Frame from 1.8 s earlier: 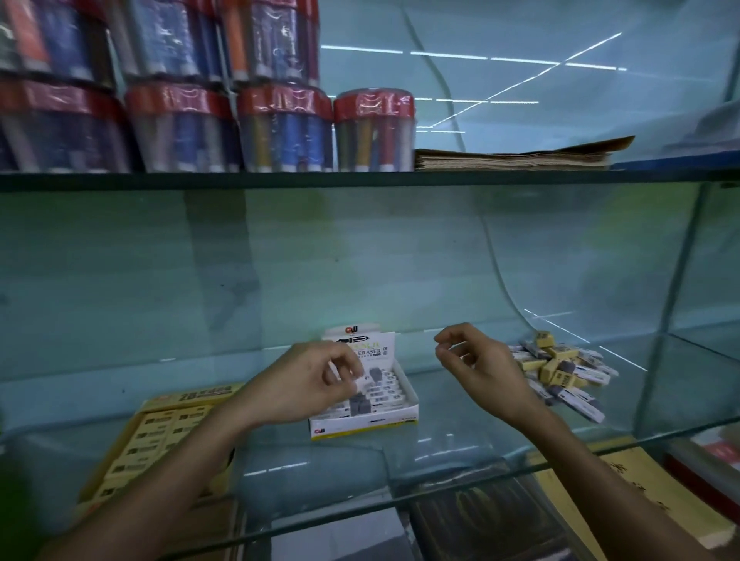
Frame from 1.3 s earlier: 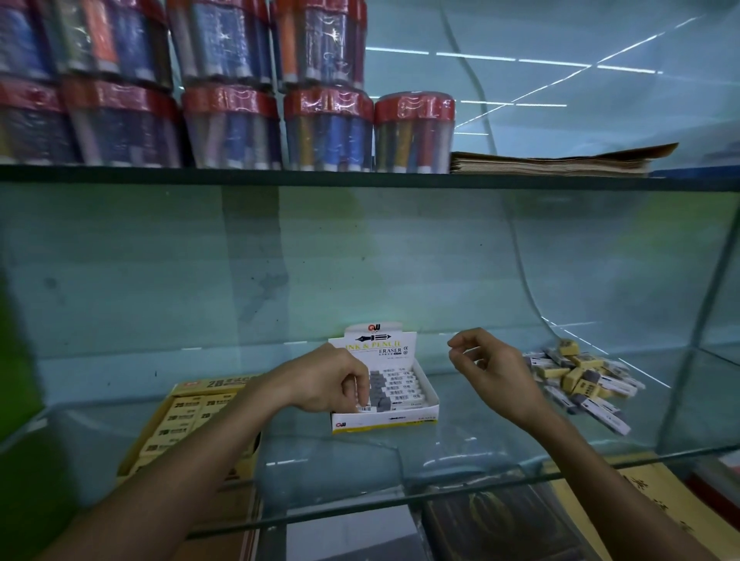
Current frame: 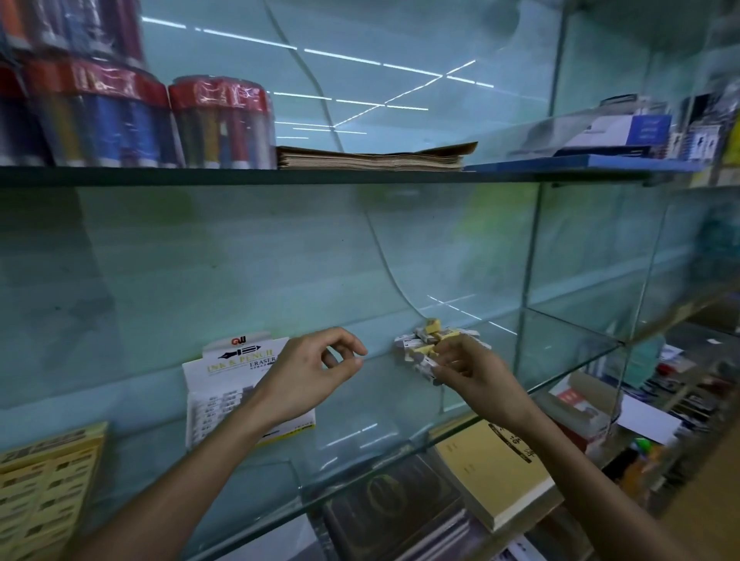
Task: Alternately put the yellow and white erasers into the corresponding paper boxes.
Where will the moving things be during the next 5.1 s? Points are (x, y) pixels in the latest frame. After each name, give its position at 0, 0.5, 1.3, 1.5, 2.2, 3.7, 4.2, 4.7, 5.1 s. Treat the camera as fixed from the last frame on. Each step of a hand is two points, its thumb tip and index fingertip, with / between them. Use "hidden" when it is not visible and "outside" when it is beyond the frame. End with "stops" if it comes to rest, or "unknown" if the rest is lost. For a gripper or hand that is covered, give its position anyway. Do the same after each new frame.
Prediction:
white eraser with grey tip: (432, 364) (321, 371) (265, 419) (263, 419) hidden (277, 412) hidden hidden hidden
white eraser with grey tip: (428, 374) (428, 374) (428, 374) (428, 374) hidden (252, 391) (229, 432) (239, 428) (226, 432)
left hand: (359, 360)/(365, 356) (314, 361)/(316, 362) (199, 367)/(203, 372) (211, 364)/(215, 372) (316, 362)/(322, 370) (235, 393)/(231, 391) (218, 435)/(214, 432) (226, 433)/(213, 435) (253, 404)/(238, 409)
right hand: (433, 368)/(436, 357) (334, 372)/(332, 360) (280, 413)/(276, 411) (279, 413)/(279, 397) (418, 367)/(424, 367) (318, 345)/(316, 343) (298, 357)/(296, 353) (313, 353)/(312, 350) (384, 329)/(384, 328)

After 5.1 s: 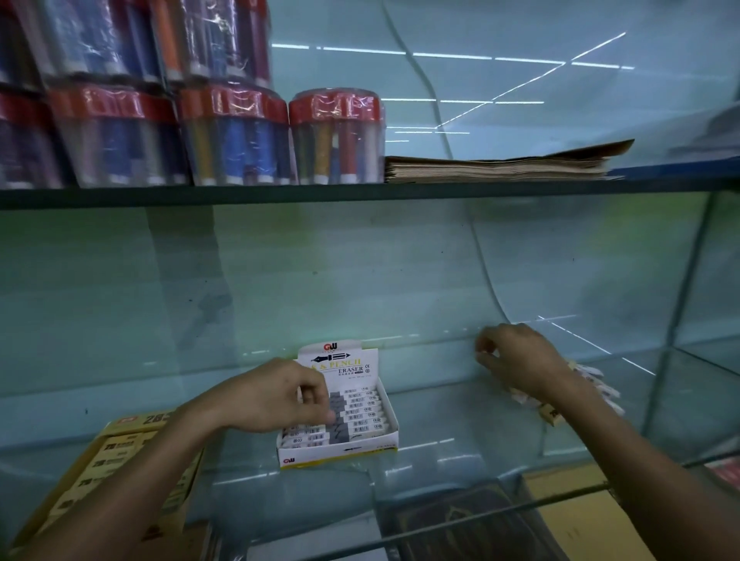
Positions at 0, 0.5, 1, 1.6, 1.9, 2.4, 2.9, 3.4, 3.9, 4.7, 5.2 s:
white eraser with grey tip: hidden hidden (477, 355) (394, 362) (377, 358) (356, 385) (349, 433) (359, 433) hidden hidden hidden
yellow 2B eraser: hidden hidden hidden hidden hidden hidden hidden hidden hidden (488, 361) (420, 373)
left hand: (339, 416)/(324, 418) (370, 394)/(363, 399) (379, 366)/(380, 369) (389, 364)/(388, 359) (361, 361)/(363, 352) (321, 349)/(320, 338) (283, 346)/(286, 338) (323, 347)/(326, 343) (421, 363)/(429, 359) (469, 370)/(463, 368) (407, 373)/(410, 370)
right hand: (480, 353)/(480, 352) (493, 367)/(503, 361) (476, 337)/(465, 335) (401, 364)/(395, 339) (400, 371)/(397, 343) (370, 386)/(368, 381) (370, 428)/(362, 427) (389, 397)/(388, 398) (565, 365)/(560, 344) (494, 383)/(492, 343) (441, 372)/(430, 353)

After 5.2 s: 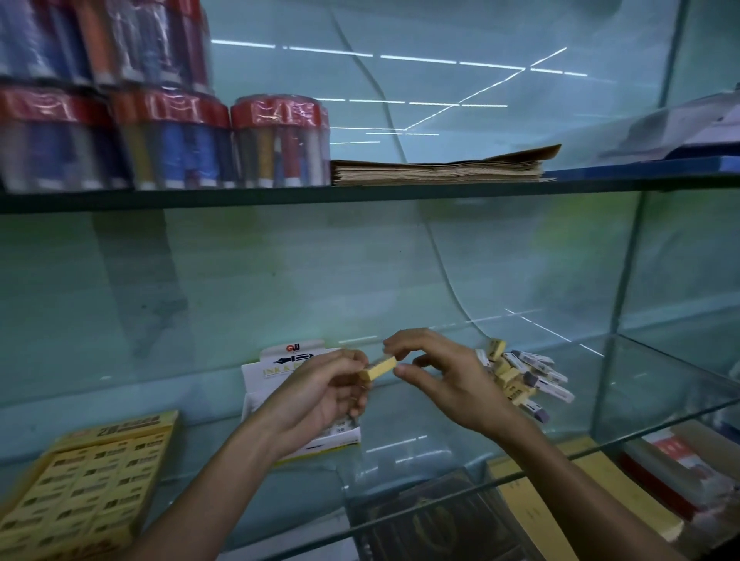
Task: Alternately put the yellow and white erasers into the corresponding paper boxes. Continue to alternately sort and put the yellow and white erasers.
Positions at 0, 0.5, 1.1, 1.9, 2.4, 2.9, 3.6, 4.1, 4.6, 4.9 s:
yellow 2B eraser: (378, 369) (343, 362) (237, 375) (73, 444) (50, 459) hidden hidden (60, 453) stops
yellow 2B eraser: hidden hidden hidden hidden hidden hidden hidden (416, 347) (183, 414) (111, 438)
left hand: (366, 369)/(369, 366) (316, 374)/(315, 353) (242, 388)/(239, 366) outside outside (168, 356)/(172, 355) (374, 352)/(382, 349) (335, 355)/(343, 352) (131, 370)/(136, 362) (12, 401)/(19, 396)
right hand: (398, 367)/(388, 349) (357, 358)/(350, 360) (262, 375)/(259, 378) (69, 431)/(58, 429) (54, 442)/(60, 438) (264, 390)/(261, 399) (484, 378)/(469, 364) (421, 358)/(416, 347) (177, 424)/(179, 407) (102, 451)/(114, 434)

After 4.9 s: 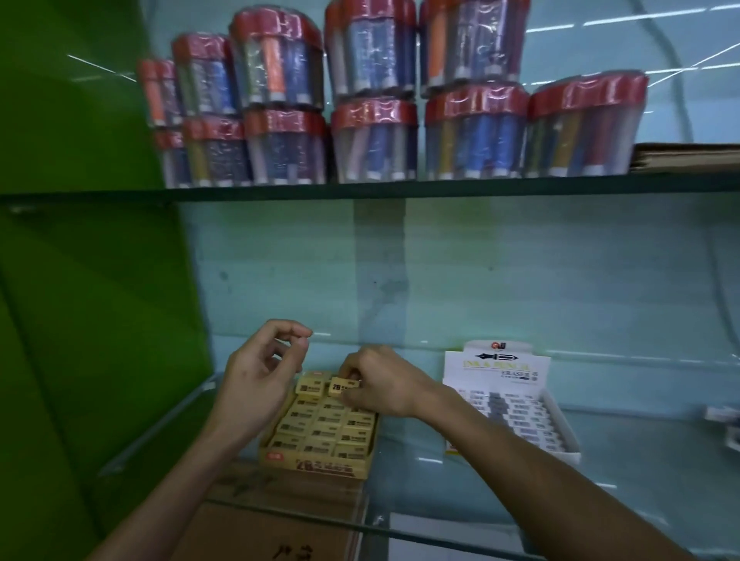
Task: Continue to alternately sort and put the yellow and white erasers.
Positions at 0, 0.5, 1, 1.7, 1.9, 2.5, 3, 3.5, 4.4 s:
yellow 2B eraser: outside outside outside outside outside outside (718, 403) (626, 410) (424, 384)
left hand: (304, 339)/(309, 337) (313, 388)/(317, 371) (314, 386)/(322, 370) (462, 359)/(471, 358) (528, 368)/(543, 370) (629, 386)/(646, 393) (655, 414)/(662, 382) (598, 413)/(608, 394) (423, 395)/(430, 374)
right hand: (339, 393)/(344, 382) (331, 395)/(335, 378) (355, 389)/(361, 377) (515, 397)/(511, 385) (642, 388)/(640, 383) outside (739, 406)/(731, 387) (647, 435)/(648, 407) (548, 423)/(553, 393)

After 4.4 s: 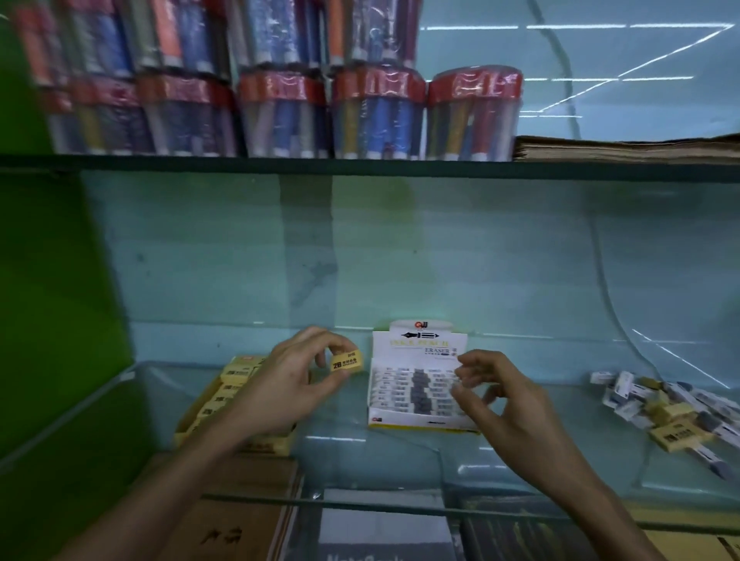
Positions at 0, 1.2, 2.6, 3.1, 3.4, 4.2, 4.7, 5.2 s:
yellow 2B eraser: (346, 361) hidden hidden (299, 375) stops
white eraser with grey tip: hidden hidden (571, 351) (477, 345) (446, 343) (413, 367) hidden hidden
left hand: (346, 372)/(353, 352) (351, 358)/(355, 351) (470, 357)/(483, 355) (459, 358)/(456, 349) (447, 352)/(445, 335) (405, 360)/(413, 359) (446, 367)/(449, 366) (516, 379)/(525, 381)
right hand: (456, 391)/(460, 364) (438, 377)/(440, 358) (569, 354)/(568, 328) (483, 358)/(490, 343) (448, 367)/(464, 354) (484, 363)/(487, 360) (523, 375)/(521, 373) (618, 382)/(600, 362)

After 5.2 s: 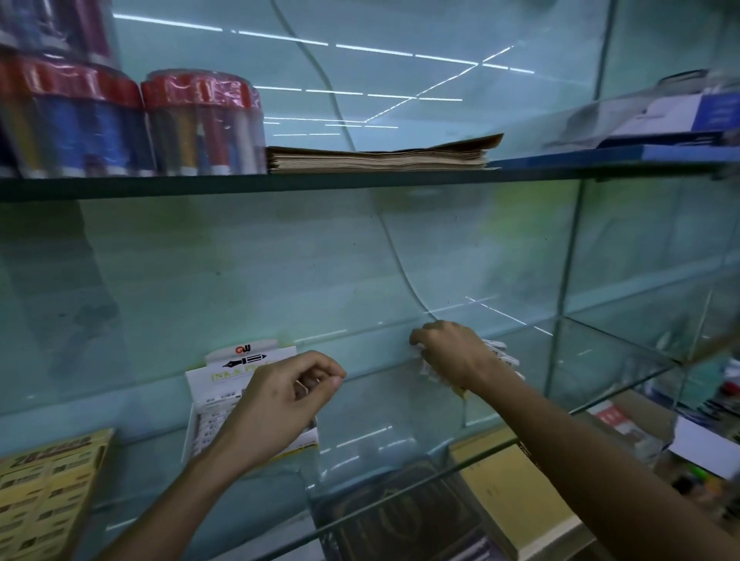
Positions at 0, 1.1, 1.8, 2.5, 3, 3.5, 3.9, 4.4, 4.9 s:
white eraser with grey tip: hidden (339, 347) (277, 352) (262, 388) hidden hidden hidden hidden hidden
yellow 2B eraser: hidden hidden hidden hidden hidden hidden (460, 355) (420, 330) (351, 347)
left hand: (335, 381)/(342, 381) (326, 357)/(325, 353) (224, 355)/(235, 356) (180, 377)/(189, 372) (307, 367)/(314, 365) (465, 368)/(456, 364) (463, 361)/(454, 361) (401, 332)/(407, 339) (341, 363)/(335, 357)
right hand: (427, 353)/(413, 339) (360, 352)/(363, 344) (299, 353)/(297, 345) (283, 376)/(283, 381) (391, 369)/(388, 372) (500, 337)/(495, 332) (499, 334)/(494, 331) (456, 338)/(451, 333) (350, 339)/(350, 339)

